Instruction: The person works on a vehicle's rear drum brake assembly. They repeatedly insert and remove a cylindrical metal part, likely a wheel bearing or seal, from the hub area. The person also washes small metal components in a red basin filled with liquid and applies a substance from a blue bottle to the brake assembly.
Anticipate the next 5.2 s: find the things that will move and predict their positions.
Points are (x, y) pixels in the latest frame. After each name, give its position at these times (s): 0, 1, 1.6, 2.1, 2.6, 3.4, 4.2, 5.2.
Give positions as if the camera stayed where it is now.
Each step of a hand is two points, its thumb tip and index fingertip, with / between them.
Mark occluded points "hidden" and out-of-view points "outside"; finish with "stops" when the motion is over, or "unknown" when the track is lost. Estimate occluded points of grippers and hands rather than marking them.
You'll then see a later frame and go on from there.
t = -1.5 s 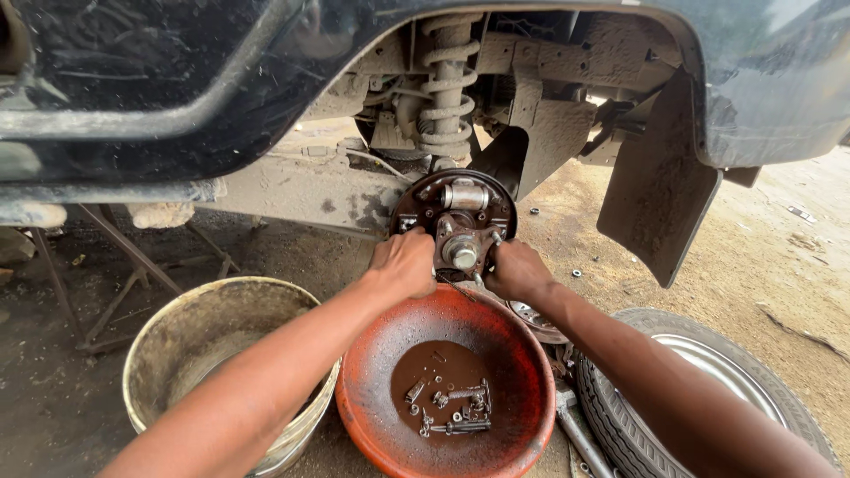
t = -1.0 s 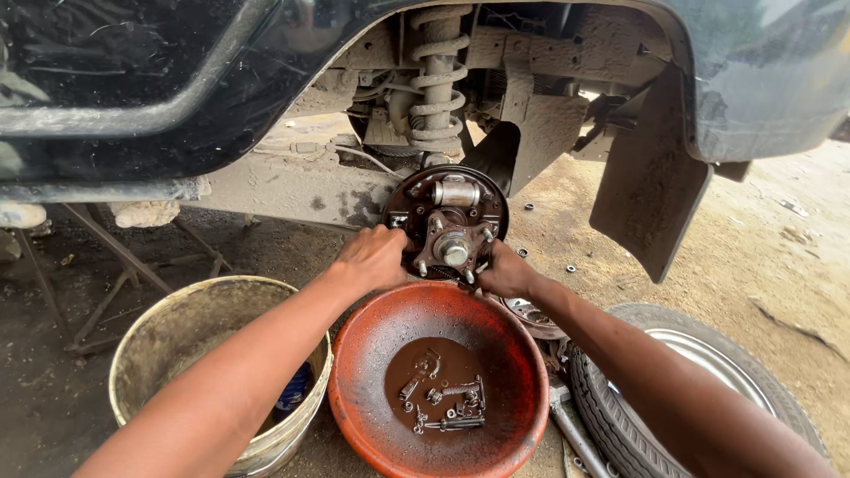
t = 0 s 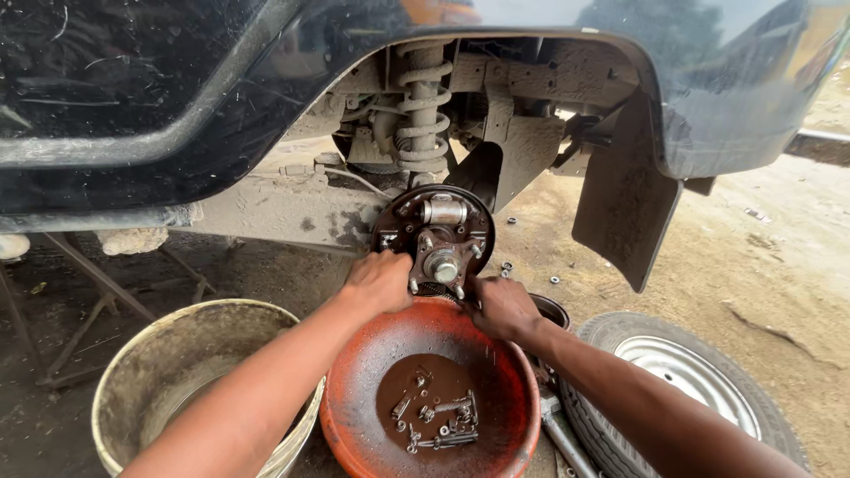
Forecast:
left hand: (396, 297)/(393, 280) (375, 284)/(397, 274) (422, 314)/(397, 288) (367, 297)/(393, 263) (382, 298)/(387, 279) (344, 307)/(356, 309) (379, 335)/(383, 330) (405, 385)/(405, 374)
right hand: (470, 302)/(474, 295) (486, 263)/(489, 258) (487, 270)/(484, 257) (476, 296)/(474, 269) (460, 302)/(466, 269) (484, 292)/(480, 266) (471, 292)/(469, 273) (449, 401)/(452, 391)

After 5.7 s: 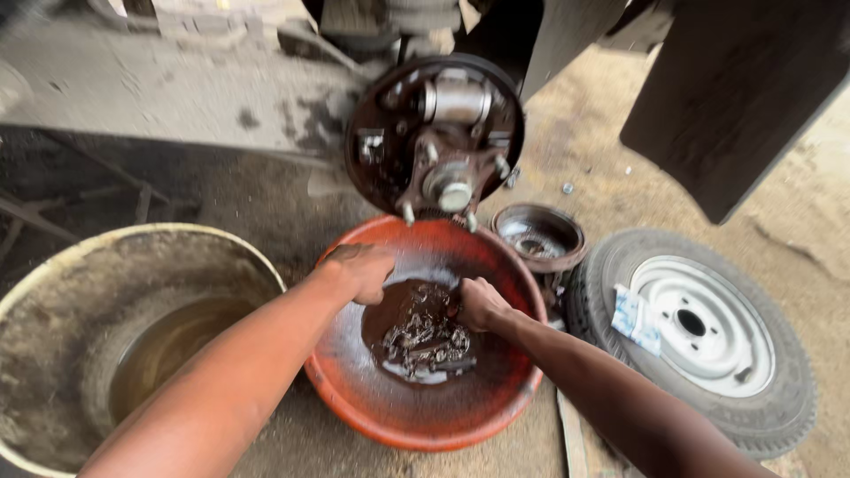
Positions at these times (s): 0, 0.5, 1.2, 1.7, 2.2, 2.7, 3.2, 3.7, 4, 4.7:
left hand: (370, 293)/(371, 282) (378, 208)/(371, 177) (395, 146)/(391, 136) (397, 185)/(409, 153) (402, 183)/(425, 102) (323, 166)/(382, 75) (305, 140)/(379, 76) (301, 161)/(377, 97) (331, 146)/(357, 109) (349, 110)/(380, 97)
right hand: (456, 312)/(464, 308) (504, 96)/(494, 74) (435, 103)/(413, 82) (438, 82)/(425, 67) (504, 120)/(489, 103) (498, 119)/(468, 73) (517, 119)/(489, 83) (510, 126)/(490, 109) (458, 91)/(441, 57) (412, 78)/(420, 64)

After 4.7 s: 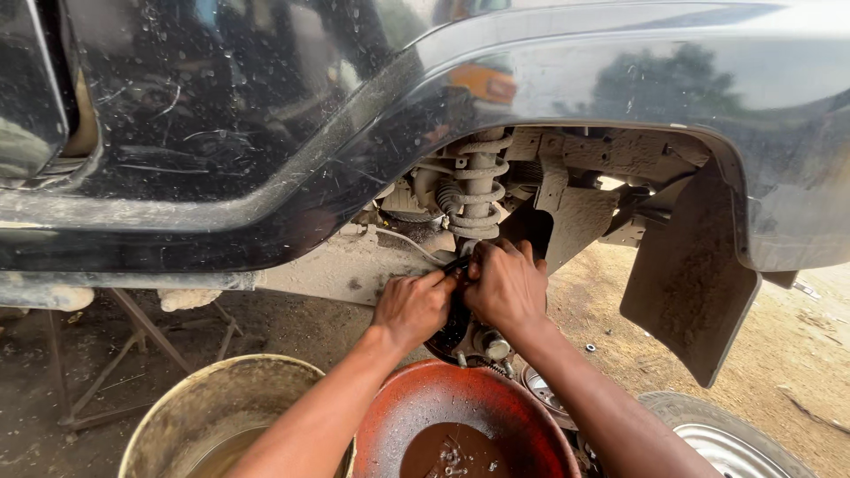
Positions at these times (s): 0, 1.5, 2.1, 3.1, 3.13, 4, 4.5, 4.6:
left hand: (432, 282)/(451, 275) (439, 288)/(452, 283) (454, 274)/(451, 277) (470, 274)/(461, 237) (469, 280)/(462, 241) (434, 302)/(447, 270) (444, 307)/(460, 247) (440, 313)/(460, 252)
right hand: (478, 272)/(483, 263) (511, 260)/(541, 269) (511, 265)/(533, 273) (534, 258)/(534, 262) (531, 258)/(531, 263) (471, 269)/(488, 256) (507, 293)/(493, 252) (504, 294)/(490, 250)

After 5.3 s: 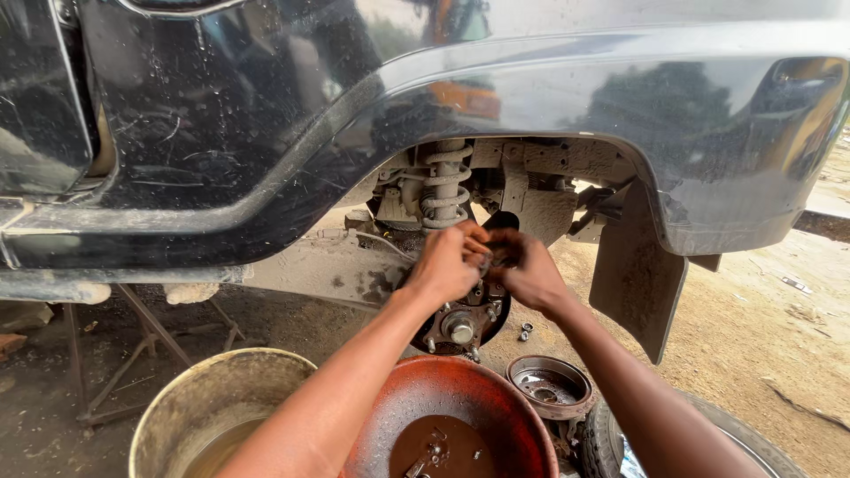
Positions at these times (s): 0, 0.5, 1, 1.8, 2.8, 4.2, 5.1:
blue plastic bottle: (314, 451) (314, 451) (314, 451) (314, 451) (314, 451) (314, 451) (303, 477)
left hand: (464, 267)/(484, 248) (423, 287)/(434, 269) (444, 280)/(449, 271) (430, 296)/(451, 264) (412, 332)/(433, 306) (435, 438)/(431, 437) (317, 470)/(316, 458)
right hand: (490, 272)/(485, 258) (506, 262)/(498, 247) (475, 258)/(479, 266) (474, 281)/(480, 256) (513, 282)/(508, 274) (453, 459)/(460, 445) (468, 431)/(459, 427)

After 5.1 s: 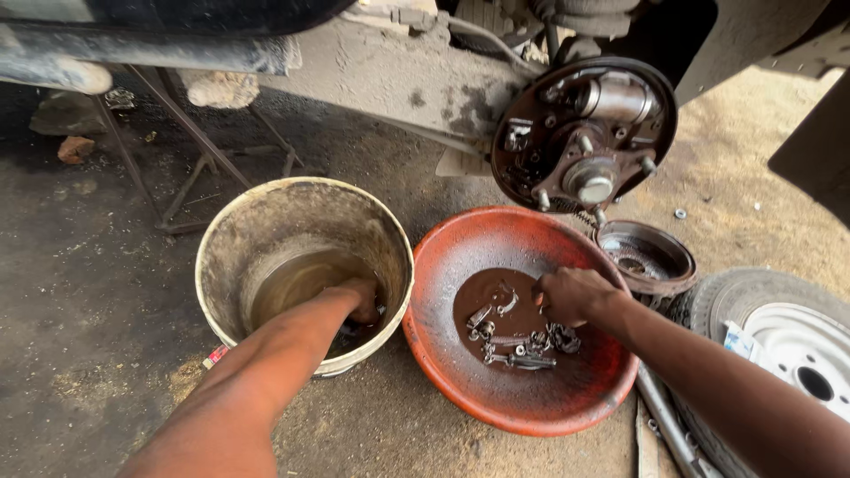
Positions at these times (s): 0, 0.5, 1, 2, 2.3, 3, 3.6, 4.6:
blue plastic bottle: (359, 323) (400, 236) (466, 246) (596, 266) (689, 317) (746, 109) (736, 19) (349, 257)
left hand: (372, 318)/(370, 305) (402, 218)/(402, 198) (499, 231)/(496, 230) (596, 270)/(567, 244) (599, 296)/(622, 292) (555, 137)/(585, 109) (601, 125)/(577, 83) (335, 278)/(366, 245)
right hand: (550, 311)/(536, 304) (539, 268)/(524, 268) (516, 254)/(495, 265) (565, 301)/(566, 258) (667, 349)/(652, 291) (670, 162)/(717, 89) (727, 59)/(767, 42) (426, 290)/(428, 238)

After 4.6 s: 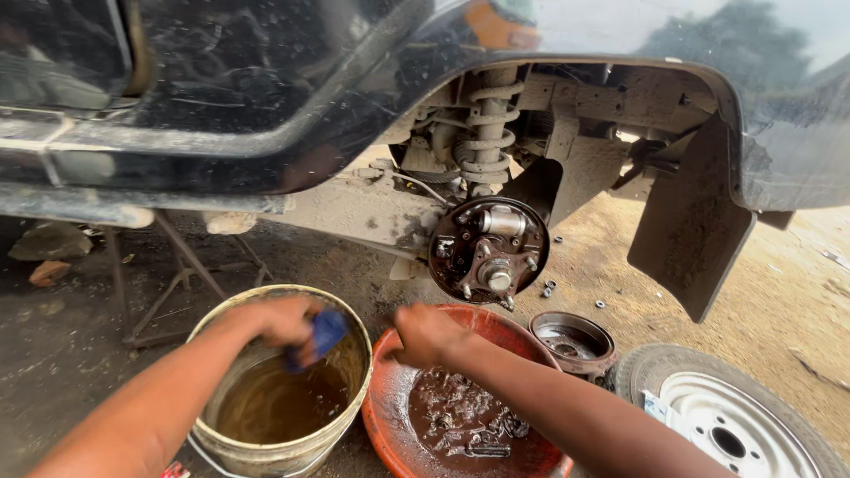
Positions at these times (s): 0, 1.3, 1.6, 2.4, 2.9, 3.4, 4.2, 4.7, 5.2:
blue plastic bottle: (319, 339) (457, 283) (533, 256) (552, 209) (546, 196) (459, 232) (310, 385) stops
left hand: (307, 358)/(333, 328) (476, 316)/(461, 290) (485, 225)/(452, 251) (486, 233)/(476, 217) (495, 219)/(479, 201) (457, 229)/(453, 223) (406, 330)/(411, 316) (441, 410)/(448, 407) (472, 380)/(473, 365)
right hand: (383, 360)/(384, 317) (455, 348)/(465, 282) (538, 293)/(565, 249) (566, 237)/(562, 189) (548, 233)/(571, 180) (458, 274)/(486, 235) (525, 406)/(525, 387) (518, 412)/(510, 401) (499, 366)/(494, 364)

